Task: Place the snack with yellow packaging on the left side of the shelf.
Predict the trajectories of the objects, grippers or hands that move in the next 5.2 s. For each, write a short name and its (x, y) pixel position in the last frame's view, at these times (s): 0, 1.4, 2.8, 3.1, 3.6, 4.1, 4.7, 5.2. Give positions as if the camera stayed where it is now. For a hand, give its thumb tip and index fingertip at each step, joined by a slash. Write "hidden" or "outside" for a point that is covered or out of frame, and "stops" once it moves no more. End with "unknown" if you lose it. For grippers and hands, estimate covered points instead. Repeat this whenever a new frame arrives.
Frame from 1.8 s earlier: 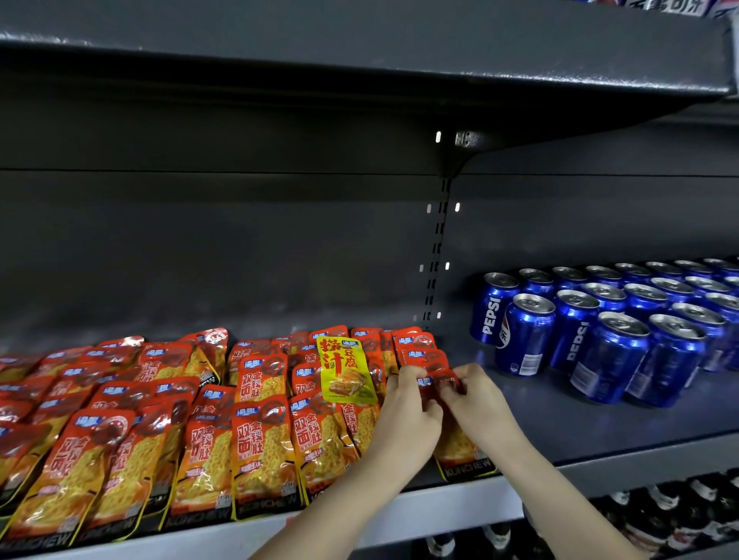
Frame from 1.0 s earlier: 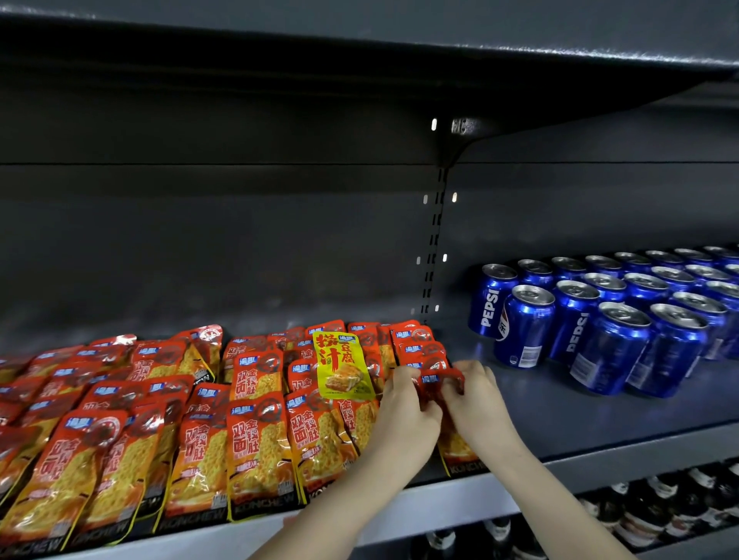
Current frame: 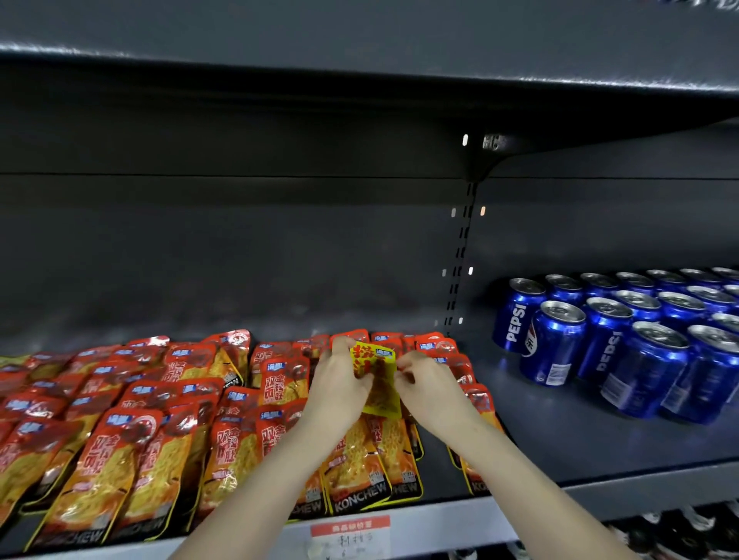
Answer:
yellow tofu snack packet: (376, 380) (1, 399) outside outside outside outside outside outside
left hand: (368, 370)/(353, 338) (95, 392)/(78, 358) outside outside outside outside outside outside
right hand: (398, 366)/(394, 359) (121, 381)/(112, 373) outside outside outside outside outside outside

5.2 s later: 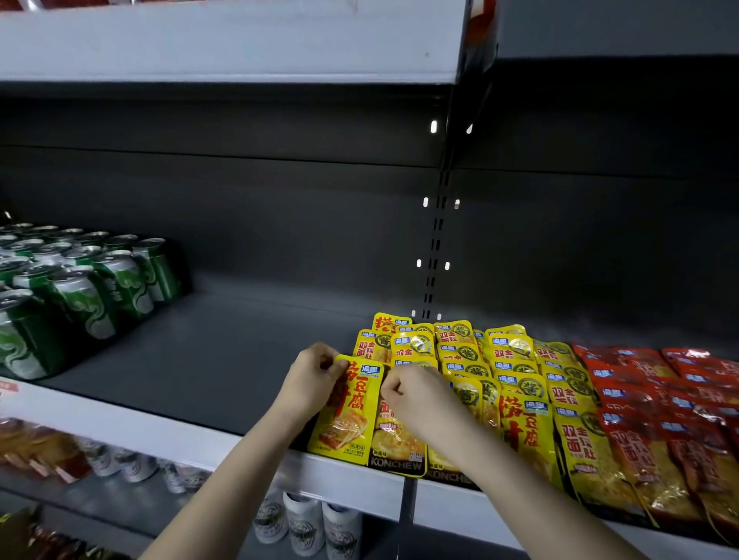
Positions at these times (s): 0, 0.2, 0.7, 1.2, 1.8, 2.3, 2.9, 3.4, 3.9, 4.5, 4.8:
yellow tofu snack packet: (349, 410) (345, 411) (332, 396) (323, 386) (331, 386) (336, 391) (331, 388) (335, 393) (335, 399) (331, 388) (331, 388)
left hand: (343, 356)/(340, 363) (335, 354)/(333, 361) (330, 353)/(332, 360) (333, 352)/(336, 357) (333, 354)/(337, 362) (339, 357)/(342, 365) (351, 363)/(349, 365) (346, 354)/(351, 362) (334, 361)/(350, 347) (339, 354)/(352, 346) (341, 354)/(364, 349)
right hand: (394, 387)/(394, 401) (389, 372)/(393, 363) (374, 380)/(388, 356) (373, 380)/(389, 354) (370, 394)/(386, 363) (385, 353)/(384, 368) (388, 339)/(381, 346) (371, 373)/(370, 356) (358, 400)/(368, 387) (360, 395)/(364, 368) (358, 371)/(367, 348)

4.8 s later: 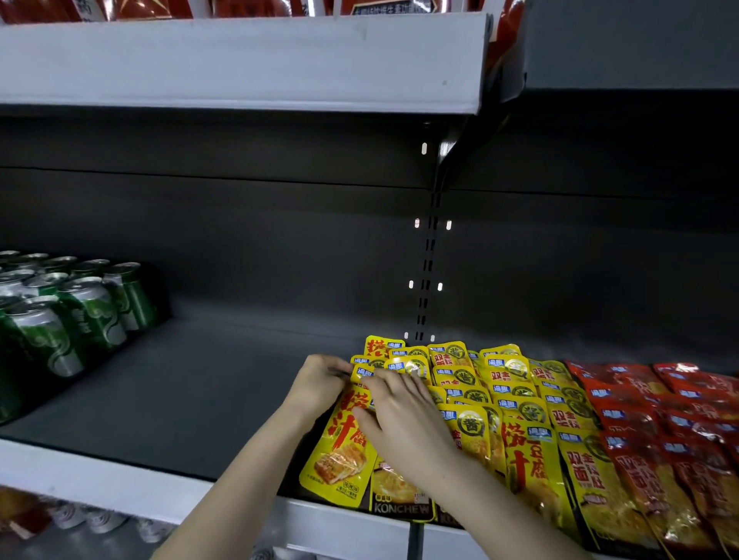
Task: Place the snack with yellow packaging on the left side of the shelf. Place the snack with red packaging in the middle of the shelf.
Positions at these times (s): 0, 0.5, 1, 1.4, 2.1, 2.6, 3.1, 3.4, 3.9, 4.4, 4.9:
left hand: (333, 383)/(358, 377) (340, 360)/(359, 356) (338, 352)/(355, 347) (348, 359)/(358, 350) (397, 404)/(388, 378) (388, 397)/(381, 379) (385, 389)/(384, 370) (403, 376)/(394, 352) (409, 376)/(403, 350) (551, 405)/(556, 382) outside
right hand: (355, 405)/(361, 377) (351, 396)/(363, 366) (387, 368)/(388, 343) (368, 373)/(369, 350) (409, 447)/(409, 410) (397, 452)/(398, 419) (400, 426)/(402, 388) (429, 370)/(431, 352) (439, 371)/(438, 352) (590, 421)/(578, 409) outside

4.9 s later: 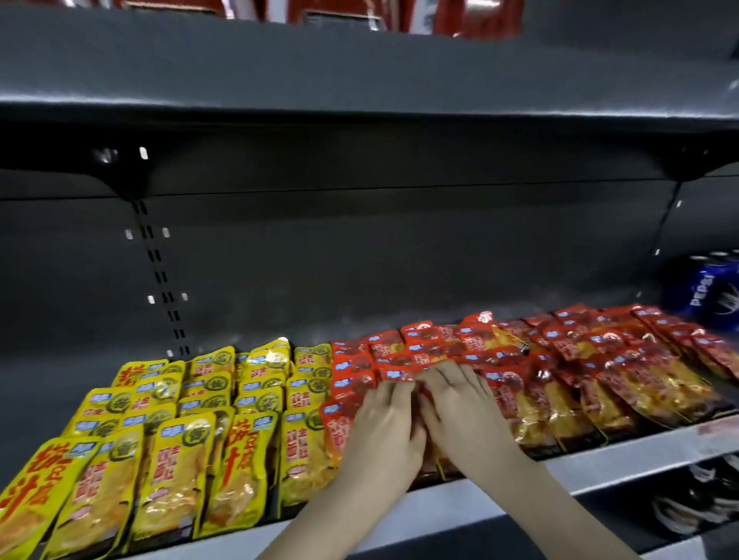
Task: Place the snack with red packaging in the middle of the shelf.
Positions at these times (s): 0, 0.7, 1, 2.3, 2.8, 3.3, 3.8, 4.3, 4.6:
red snack packet: (491, 338) (491, 338) (491, 338) (486, 339) (492, 338) (482, 340) (489, 340) (476, 345) (475, 346)
left hand: (416, 411)/(418, 371) (515, 390)/(503, 351) (519, 385)/(505, 357) (482, 337)/(470, 324) (486, 331)/(474, 316) (480, 330)/(469, 317) (485, 329)/(477, 315) (472, 327)/(467, 314) (486, 348)/(461, 337)
right hand: (423, 405)/(418, 388) (528, 396)/(521, 368) (521, 400)/(518, 376) (509, 322)/(510, 331) (521, 330)/(520, 326) (497, 321)/(486, 311) (502, 320)/(498, 325) (501, 318)/(492, 320) (502, 346)/(510, 350)

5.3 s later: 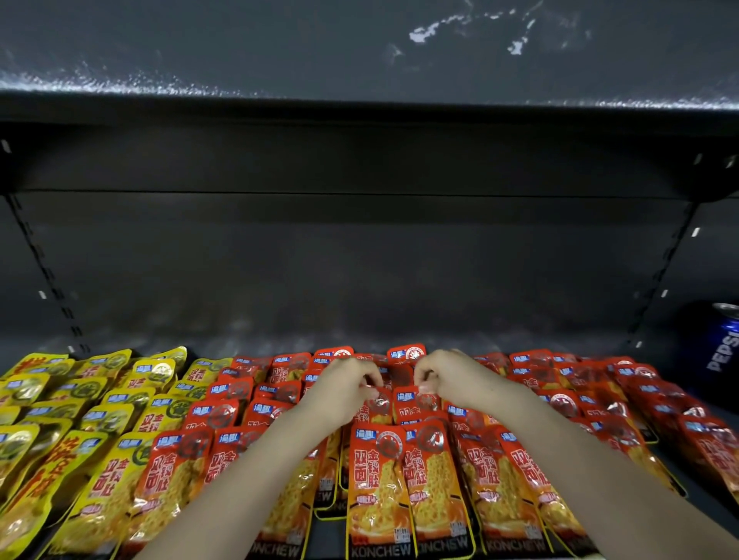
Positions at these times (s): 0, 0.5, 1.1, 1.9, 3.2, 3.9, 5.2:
left hand: (378, 384)/(384, 376) (410, 420)/(396, 384) (402, 461)/(387, 407) (352, 484)/(355, 402) (310, 515)/(334, 417) (307, 517)/(334, 429) (230, 476)/(244, 432)
right hand: (418, 383)/(416, 386) (398, 392)/(401, 398) (379, 434)/(385, 431) (369, 523)/(371, 424) (322, 477)/(327, 429) (358, 451)/(363, 404) (245, 462)/(259, 420)

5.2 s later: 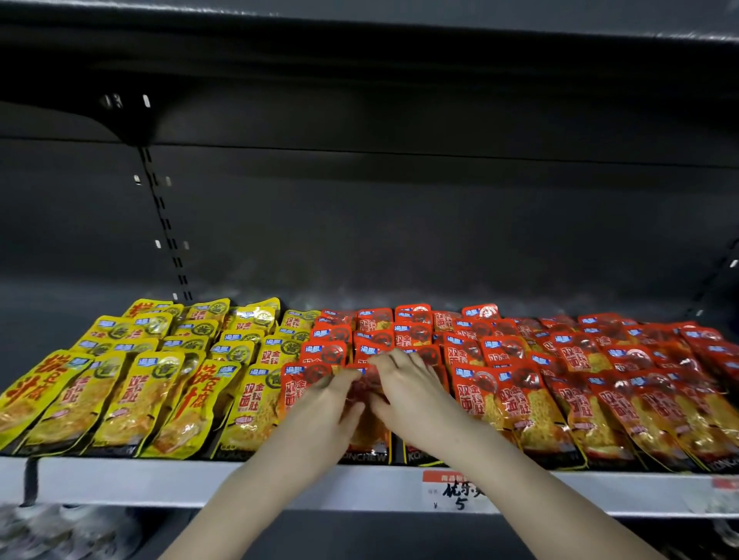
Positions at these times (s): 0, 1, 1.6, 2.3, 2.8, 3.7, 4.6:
left hand: (364, 396)/(367, 363) (295, 387)/(294, 358) (332, 385)/(329, 356) (558, 360)/(559, 344) outside outside/(733, 369) (707, 403)/(677, 360)
right hand: (368, 389)/(370, 357) (319, 399)/(322, 362) (351, 380)/(346, 357) (583, 375)/(570, 362) outside outside (705, 396)/(696, 363)

